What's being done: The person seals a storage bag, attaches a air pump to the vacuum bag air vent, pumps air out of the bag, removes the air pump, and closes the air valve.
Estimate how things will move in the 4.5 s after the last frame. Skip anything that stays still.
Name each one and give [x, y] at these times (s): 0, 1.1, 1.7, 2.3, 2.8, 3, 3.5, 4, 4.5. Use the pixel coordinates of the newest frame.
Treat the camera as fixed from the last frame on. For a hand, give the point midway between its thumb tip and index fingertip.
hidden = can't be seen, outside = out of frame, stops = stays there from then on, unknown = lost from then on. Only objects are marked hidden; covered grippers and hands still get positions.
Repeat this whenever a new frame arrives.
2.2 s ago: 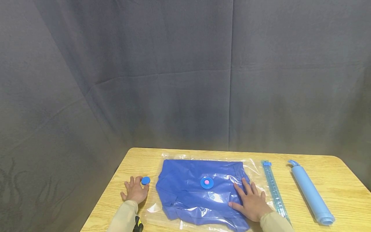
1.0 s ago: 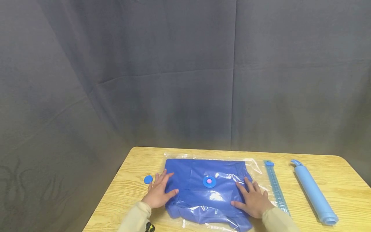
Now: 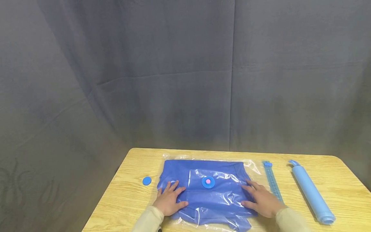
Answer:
light blue hand air pump: [311, 192] [311, 192] [311, 192] [310, 192] [309, 191] [307, 187] [294, 176] [283, 168] [269, 169]
right hand: [239, 190] [305, 183] [306, 191] [304, 193] [304, 190] [302, 186] [294, 177] [281, 172] [267, 171]

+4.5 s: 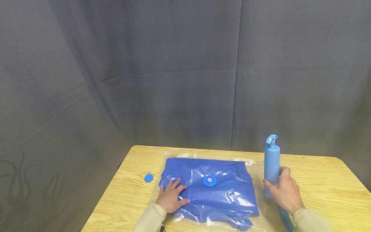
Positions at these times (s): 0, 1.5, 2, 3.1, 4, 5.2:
light blue hand air pump: [271, 169] [229, 165] [220, 165] [214, 165] [212, 165] hidden
right hand: [268, 171] [226, 167] [218, 166] [212, 164] [212, 166] unknown

